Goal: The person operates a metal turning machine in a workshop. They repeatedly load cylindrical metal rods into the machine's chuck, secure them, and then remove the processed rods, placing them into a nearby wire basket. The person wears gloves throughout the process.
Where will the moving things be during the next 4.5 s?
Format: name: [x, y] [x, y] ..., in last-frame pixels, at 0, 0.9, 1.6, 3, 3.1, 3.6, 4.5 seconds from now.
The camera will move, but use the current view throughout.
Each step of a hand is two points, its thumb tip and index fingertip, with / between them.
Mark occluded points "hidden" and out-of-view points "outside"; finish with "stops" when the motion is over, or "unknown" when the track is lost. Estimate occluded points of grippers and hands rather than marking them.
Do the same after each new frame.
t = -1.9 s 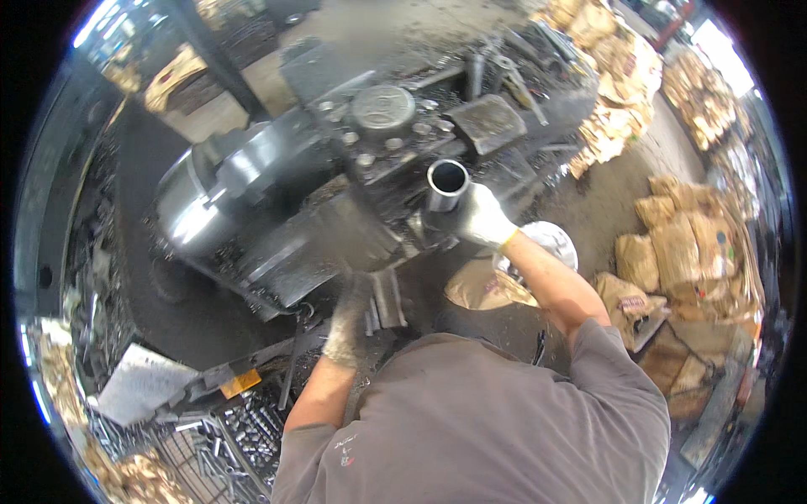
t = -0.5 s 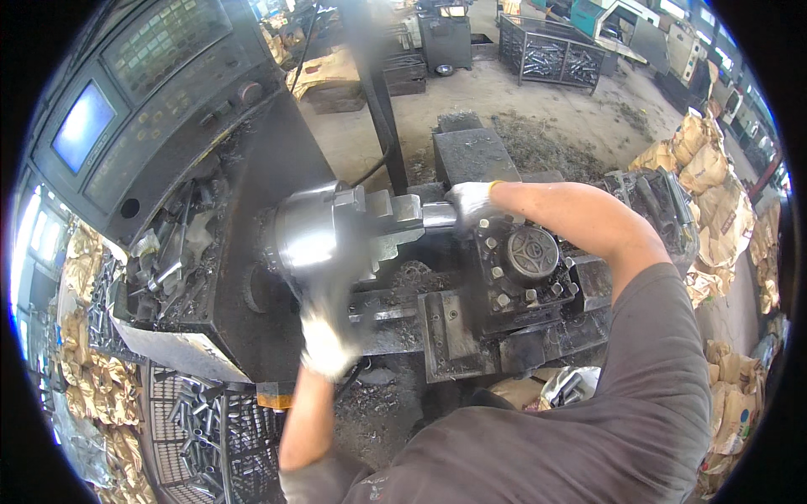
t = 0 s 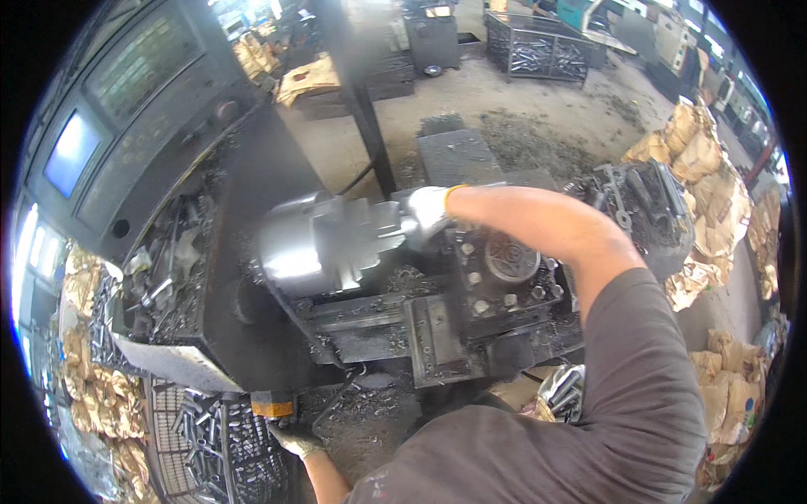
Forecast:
shiny steel tube: hidden hidden hidden hidden hidden [280, 434] outside
left hand: [267, 420]/[274, 407] [233, 280]/[208, 257] [356, 451]/[346, 445] outside outside outside outside
right hand: [431, 247]/[426, 224] [480, 372]/[474, 355] [415, 429]/[406, 419] outside outside [276, 461]/[284, 459] [251, 444]/[251, 439]

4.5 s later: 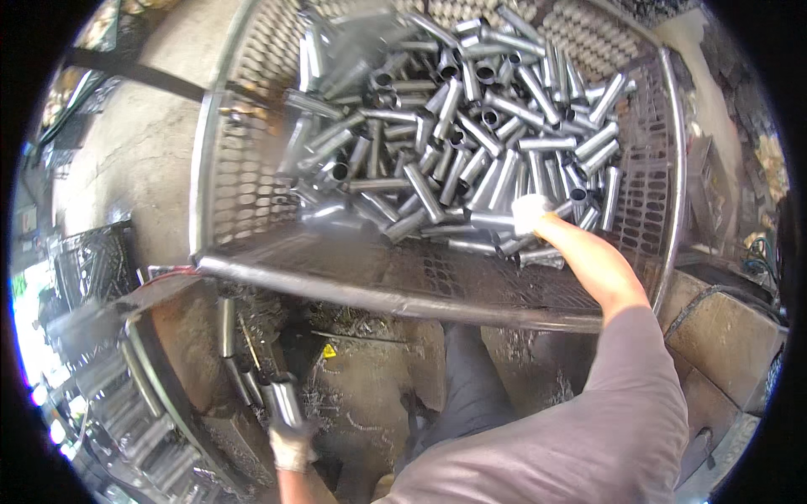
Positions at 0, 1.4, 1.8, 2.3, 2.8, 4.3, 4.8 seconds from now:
shiny steel tube: [286, 403] outside outside outside outside outside outside
shiny steel tube: [497, 220] [192, 503] outside stops
left hand: [316, 421]/[293, 415] outside outside outside outside outside outside
right hand: [518, 230]/[521, 221] [200, 497]/[190, 484] outside outside outside outside outside

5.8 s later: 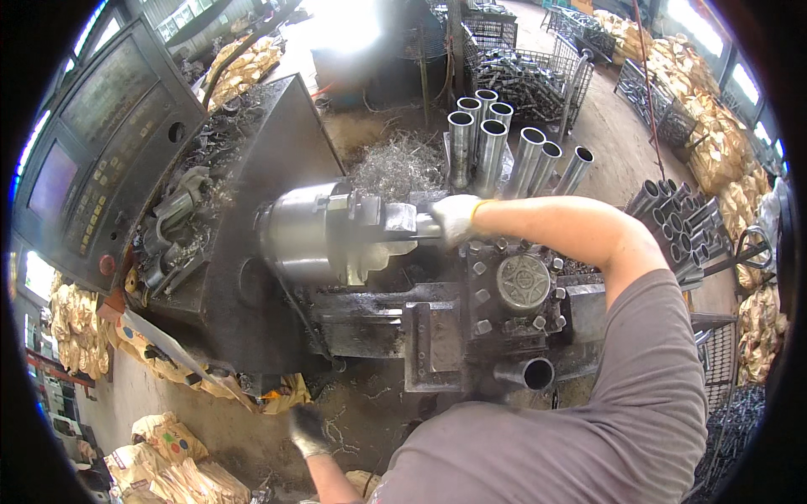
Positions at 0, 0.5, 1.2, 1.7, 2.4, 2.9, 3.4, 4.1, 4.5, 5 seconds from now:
shiny steel tube: [525, 373] [525, 373] [525, 373] [525, 373] outside outside hidden hidden hidden hidden
left hand: [287, 403]/[300, 400] [259, 391]/[265, 399] [144, 236]/[123, 208] [378, 446]/[375, 442] outside outside outside outside unknown
right hand: [446, 251]/[446, 228] [439, 240]/[443, 215] [616, 336]/[617, 320] [540, 385]/[550, 343] outside outside unknown

